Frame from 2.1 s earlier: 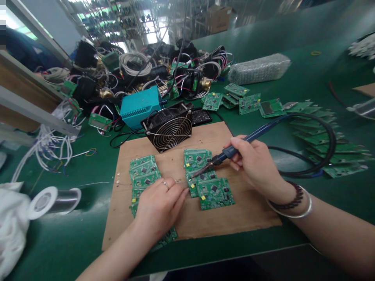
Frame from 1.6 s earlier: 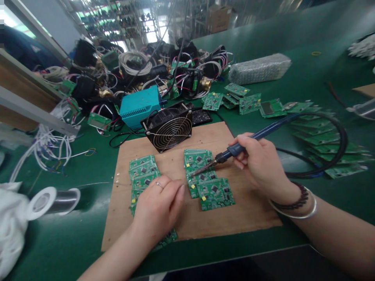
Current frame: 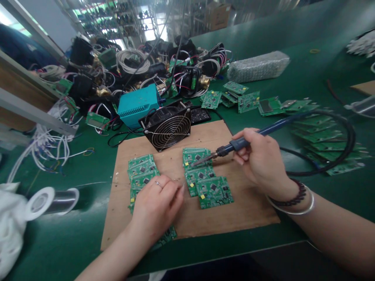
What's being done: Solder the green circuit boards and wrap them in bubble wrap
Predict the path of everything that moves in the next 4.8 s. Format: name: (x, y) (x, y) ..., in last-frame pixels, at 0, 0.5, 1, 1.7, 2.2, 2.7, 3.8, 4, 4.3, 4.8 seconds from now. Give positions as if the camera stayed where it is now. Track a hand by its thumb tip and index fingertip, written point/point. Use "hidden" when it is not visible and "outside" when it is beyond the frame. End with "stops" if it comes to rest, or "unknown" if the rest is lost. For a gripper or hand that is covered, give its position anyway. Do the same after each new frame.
blue soldering iron: (239, 144) (218, 152) (217, 151) (221, 174) (234, 191) (263, 147) (233, 144) stops
strand of solder wire: (181, 182) hidden hidden (194, 214) (193, 206) (177, 190) (177, 189) stops
green circuit board: (214, 192) (214, 192) (214, 192) (218, 203) stops
green circuit board: (201, 181) (201, 181) (201, 181) (199, 193) (201, 191) stops
left hand: (178, 186)/(179, 192) (175, 186)/(183, 185) (176, 187)/(183, 192) (183, 226)/(195, 215) (181, 210)/(185, 206) (173, 191)/(168, 209) (173, 190)/(169, 208) stops
right hand: (243, 128)/(238, 139) (207, 153)/(204, 143) (205, 155)/(200, 143) (213, 206)/(212, 198) (229, 214)/(219, 217) (269, 137)/(253, 140) (233, 131)/(226, 143) stops

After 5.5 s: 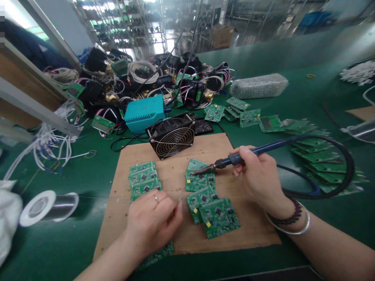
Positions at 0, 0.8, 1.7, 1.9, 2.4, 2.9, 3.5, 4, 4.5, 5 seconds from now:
blue soldering iron: (238, 158) (235, 158) (236, 159) (242, 157) (239, 158) (236, 159) (241, 157) (236, 159) (261, 144) (223, 161)
strand of solder wire: (180, 197) (180, 196) (181, 195) (181, 198) (181, 197) (182, 194) (182, 195) (183, 194) (183, 195) (185, 186)
left hand: (179, 201)/(171, 219) (178, 197)/(172, 213) (179, 196)/(173, 211) (179, 198)/(172, 215) (178, 198)/(173, 212) (179, 195)/(173, 210) (180, 197)/(173, 213) (181, 197)/(173, 210) (182, 197)/(174, 209) (183, 197)/(186, 194)
right hand: (240, 145)/(232, 156) (236, 147)/(229, 157) (237, 147)/(230, 157) (244, 144)/(235, 155) (244, 146)/(234, 156) (241, 147)/(230, 157) (248, 145)/(235, 155) (241, 147)/(229, 156) (276, 138)/(255, 141) (210, 164)/(208, 151)

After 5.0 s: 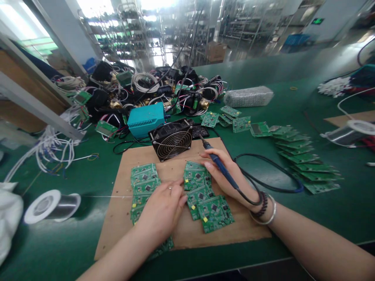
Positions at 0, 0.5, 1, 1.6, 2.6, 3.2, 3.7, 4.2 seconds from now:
blue soldering iron: (218, 162) (233, 158) (226, 158) stops
green circuit board: (197, 181) (200, 193) stops
green circuit board: (196, 169) (197, 181) stops
left hand: (182, 196)/(184, 193) (177, 190)/(174, 200) (176, 188)/(171, 200) (177, 188)/(171, 200) (179, 189)/(172, 201) (180, 189)/(173, 200) stops
right hand: (207, 164)/(205, 153) (220, 160)/(219, 149) (228, 153)/(223, 156) stops

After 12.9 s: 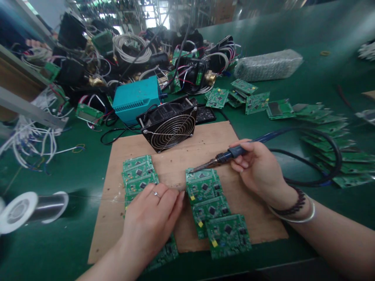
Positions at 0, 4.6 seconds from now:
blue soldering iron: (237, 151) (215, 83)
strand of solder wire: (184, 189) (81, 227)
left hand: (179, 193)/(174, 203) (65, 247)/(59, 238)
right hand: (240, 145)/(234, 147) (298, 137)/(296, 124)

